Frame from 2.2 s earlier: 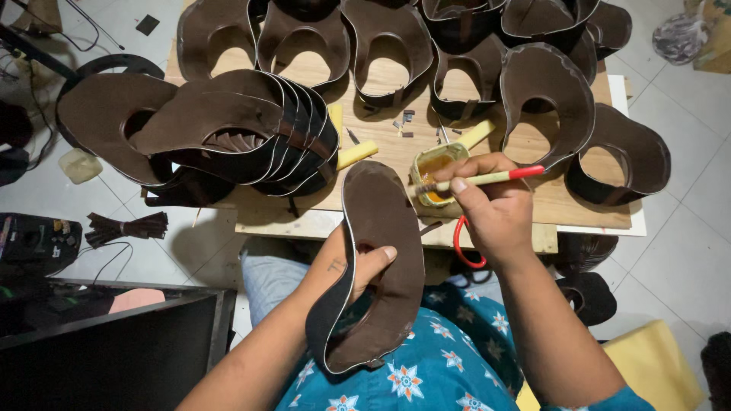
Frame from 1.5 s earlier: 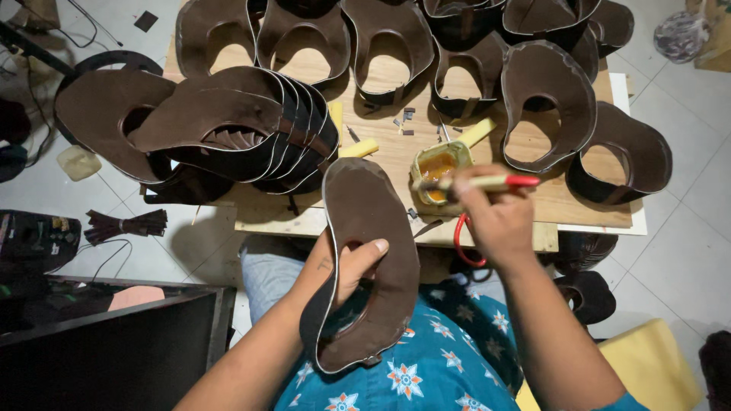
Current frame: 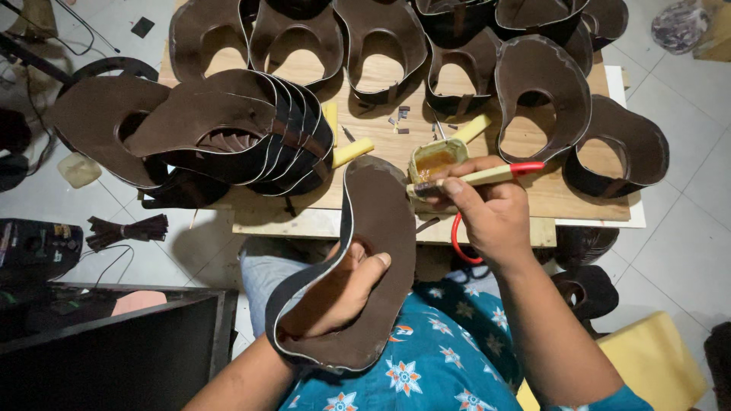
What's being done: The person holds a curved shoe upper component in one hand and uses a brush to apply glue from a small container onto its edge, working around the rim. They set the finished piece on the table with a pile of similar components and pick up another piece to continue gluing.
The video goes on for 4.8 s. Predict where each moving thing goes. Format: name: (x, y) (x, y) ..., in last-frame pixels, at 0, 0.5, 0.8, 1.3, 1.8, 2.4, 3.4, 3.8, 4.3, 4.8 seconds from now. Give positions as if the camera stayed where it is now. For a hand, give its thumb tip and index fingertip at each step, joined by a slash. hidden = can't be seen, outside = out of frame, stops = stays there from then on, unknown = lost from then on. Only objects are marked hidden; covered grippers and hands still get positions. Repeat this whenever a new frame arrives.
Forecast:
black shoe upper with brown lining: (354, 268) (351, 260) (348, 262) (362, 269) (358, 262) (354, 261) (337, 245) (345, 245) (342, 242) (330, 228)
glue brush with red-tipped handle: (477, 178) (467, 202) (471, 203) (491, 183) (447, 210) (461, 204) (481, 179) (470, 206) (464, 223) (443, 257)
left hand: (387, 258)/(385, 271) (380, 249)/(372, 271) (382, 254)/(378, 274) (384, 238)/(390, 223) (377, 240)/(382, 238) (377, 248)/(378, 248) (367, 238)/(371, 244) (377, 243)/(376, 250) (368, 226)/(369, 233) (355, 210)/(365, 224)
right hand: (456, 185)/(457, 174) (443, 209)/(446, 201) (446, 212)/(448, 202) (462, 184)/(469, 167) (424, 216)/(425, 204) (435, 208)/(434, 198) (467, 175)/(456, 179) (437, 211)/(435, 206) (434, 228)/(434, 217) (414, 265)/(416, 256)

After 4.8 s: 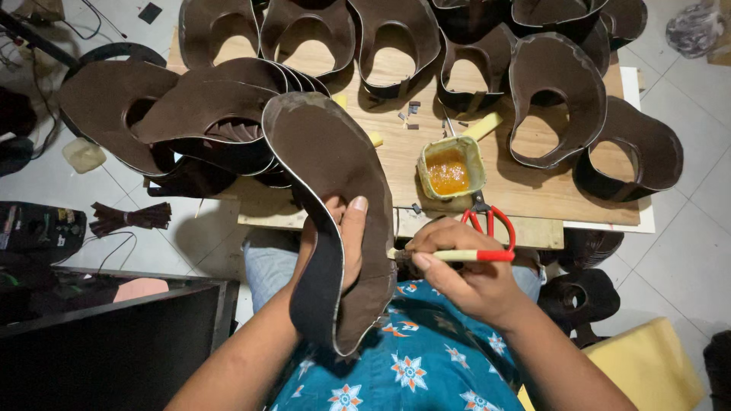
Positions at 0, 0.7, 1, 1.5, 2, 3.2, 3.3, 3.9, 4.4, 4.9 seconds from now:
black shoe upper with brown lining: (337, 223) (364, 247) (341, 232) (320, 222) (331, 224) (299, 207) (297, 228) (348, 216) (468, 145) outside
glue brush with red-tipped handle: (451, 256) (485, 178) (461, 206) (448, 228) (433, 243) (504, 209) (490, 211) stops
left hand: (362, 205)/(372, 220) (386, 248)/(384, 246) (367, 216)/(357, 230) (358, 210)/(356, 228) (354, 209)/(356, 206) (330, 197)/(326, 194) (335, 195)/(330, 196) (375, 188)/(386, 204) (386, 190)/(386, 180) (384, 198)/(372, 197)
right hand: (421, 263)/(422, 254) (458, 176)/(459, 160) (437, 205)/(435, 192) (419, 227)/(417, 218) (406, 248)/(409, 235) (489, 208)/(507, 193) (479, 206)/(494, 198) (439, 300)/(447, 206) (536, 186)/(494, 163) outside

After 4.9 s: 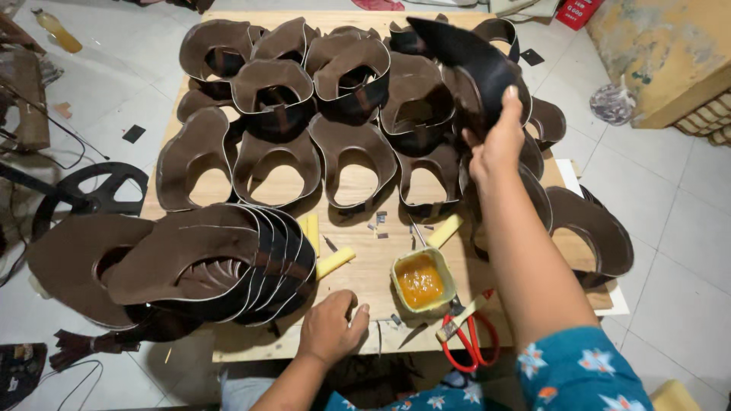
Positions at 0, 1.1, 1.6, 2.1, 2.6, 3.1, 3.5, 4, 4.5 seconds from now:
black shoe upper with brown lining: (477, 74) (445, 94) (445, 94) (445, 94) hidden hidden hidden hidden hidden
black shoe upper with brown lining: (188, 260) (188, 260) (186, 270) (341, 305) (371, 323) (375, 337) (288, 364) outside (341, 362)
left hand: (365, 306)/(353, 306) (358, 319)/(354, 307) (182, 254)/(153, 273) (296, 360)/(287, 348) (376, 369)/(386, 354) (372, 369)/(378, 344) (342, 342)/(345, 331) (370, 378)/(372, 361) (356, 375)/(344, 352)
right hand: (517, 73)/(494, 77) (506, 303)/(496, 302) (494, 312)/(485, 310) (451, 319)/(439, 287) (415, 343)/(413, 321) (397, 380)/(394, 359) (434, 345)/(444, 342) (380, 403)/(372, 383) (446, 327)/(462, 314)

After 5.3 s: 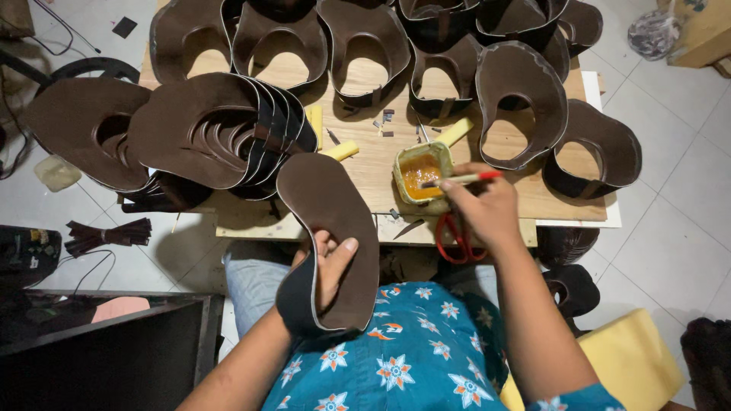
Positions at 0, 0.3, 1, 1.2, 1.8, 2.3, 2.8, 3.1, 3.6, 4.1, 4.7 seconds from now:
black shoe upper with brown lining: (331, 245) (334, 257) (323, 246) (326, 244) (311, 238) (328, 254) (331, 264) (298, 227) (317, 225) (316, 228) (303, 209)
glue brush with red-tipped handle: (459, 180) (435, 175) (452, 202) (441, 214) (429, 259) (432, 159) (438, 164) (455, 189) (416, 220) (407, 225) (466, 189)
left hand: (349, 245)/(354, 235) (359, 261)/(360, 249) (354, 235)/(359, 244) (360, 234)/(364, 253) (348, 222)/(362, 241) (342, 258)/(346, 247) (347, 254)/(350, 237) (327, 219)/(326, 207) (338, 218)/(340, 212) (342, 224)/(348, 218) (342, 205)/(340, 197)
right hand: (448, 187)/(457, 176) (428, 183)/(436, 170) (440, 206)/(442, 200) (416, 223)/(418, 210) (408, 269)/(407, 269) (425, 159)/(427, 150) (429, 170)/(431, 158) (451, 183)/(444, 180) (397, 227)/(398, 214) (393, 232)/(394, 222) (459, 180)/(452, 181)

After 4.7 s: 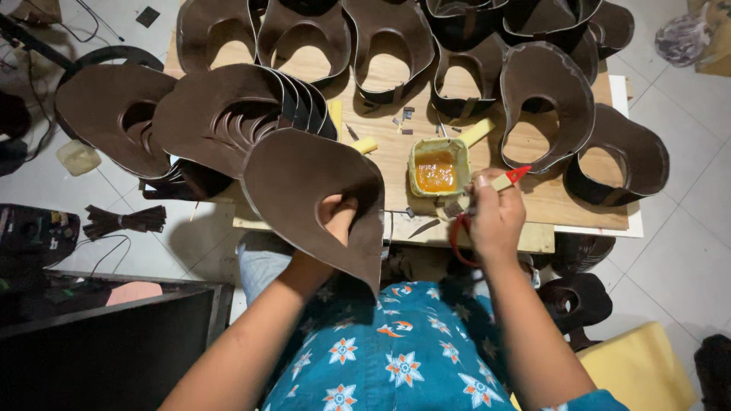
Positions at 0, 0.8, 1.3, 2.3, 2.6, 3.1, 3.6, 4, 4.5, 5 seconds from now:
black shoe upper with brown lining: (320, 203) (334, 203) (316, 221) (326, 232) (338, 247) (375, 261) (370, 257) (356, 263) (380, 260) (386, 263)
glue brush with red-tipped handle: (485, 191) (496, 188) (433, 174) (456, 207) (435, 206) (434, 203) (426, 222) (433, 225) (456, 219) (459, 155)
small square glue container: (439, 169) (428, 181) (415, 178) stops
left hand: (359, 202)/(356, 193) (395, 215)/(399, 213) (370, 215)/(377, 222) (369, 236)/(368, 212) (371, 236)/(370, 212) (362, 220)/(375, 219) (343, 197)/(358, 188) (358, 189)/(358, 169) (369, 186)/(369, 162) (355, 200)/(337, 173)
right hand: (478, 181)/(470, 182) (508, 164)/(490, 182) (426, 180)/(428, 163) (436, 218)/(440, 204) (412, 216)/(420, 207) (407, 214)/(414, 206) (395, 232)/(403, 218) (404, 228)/(410, 214) (422, 221)/(428, 201) (450, 159)/(454, 151)

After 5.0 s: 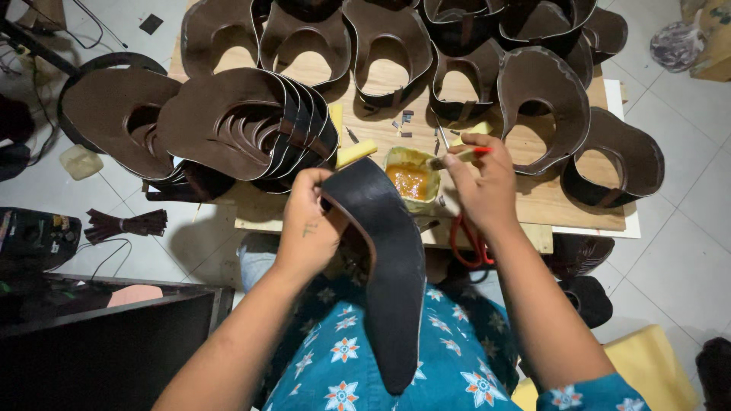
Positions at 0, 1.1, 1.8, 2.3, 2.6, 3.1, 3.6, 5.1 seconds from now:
black shoe upper with brown lining: (386, 263) (359, 266) (353, 261) (355, 264) (365, 261) (379, 264) (353, 253) (347, 243)
glue brush with red-tipped handle: (457, 156) (455, 173) (442, 212) (439, 217) (449, 196) (453, 196) (464, 195) (458, 212)
left hand: (355, 201)/(338, 174) (320, 210)/(345, 198) (363, 221)/(365, 215) (345, 204)/(352, 185) (360, 208)/(352, 172) (381, 261)/(380, 212) (375, 238)/(365, 235) (370, 235)/(374, 213)
right hand: (449, 161)/(452, 153) (448, 172)/(468, 150) (417, 219)/(423, 207) (414, 227)/(418, 214) (423, 204)/(428, 191) (428, 204)/(432, 187) (433, 201)/(438, 189) (433, 218)/(440, 205)

